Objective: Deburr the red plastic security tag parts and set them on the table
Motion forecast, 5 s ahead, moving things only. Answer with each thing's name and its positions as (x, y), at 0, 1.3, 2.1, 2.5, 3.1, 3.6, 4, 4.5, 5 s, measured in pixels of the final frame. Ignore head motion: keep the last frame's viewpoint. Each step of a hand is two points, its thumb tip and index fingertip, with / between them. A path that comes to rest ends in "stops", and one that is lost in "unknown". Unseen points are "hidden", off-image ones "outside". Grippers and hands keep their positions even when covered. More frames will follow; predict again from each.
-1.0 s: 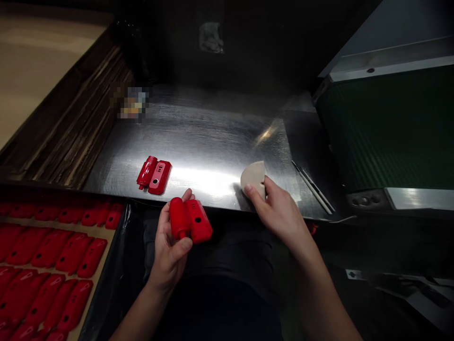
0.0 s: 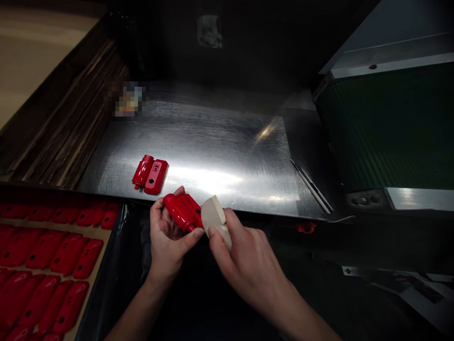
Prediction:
red plastic security tag part: (183, 212) (183, 211) (208, 210) (221, 165) stops
red plastic security tag part: (150, 174) (150, 174) (150, 174) (150, 174) (151, 176) (179, 219) (169, 207) (155, 218) (167, 261)
beige half-round pad: (215, 222) (213, 220) (229, 208) (244, 176) (237, 214) (204, 210) (219, 207) (204, 204) (180, 151)
left hand: (203, 227)/(171, 198) (200, 225)/(171, 196) (202, 244)/(185, 199) (140, 206)/(131, 190) (146, 193)/(146, 151) (176, 246)/(166, 184) (165, 218)/(160, 188) (150, 236)/(149, 193) (122, 252)/(176, 228)
right hand: (216, 228)/(214, 229) (211, 231)/(210, 229) (223, 206)/(215, 201) (235, 178)/(234, 178) (231, 216)/(227, 216) (200, 207)/(188, 205) (209, 207)/(205, 212) (203, 215)/(207, 215) (182, 154)/(189, 148)

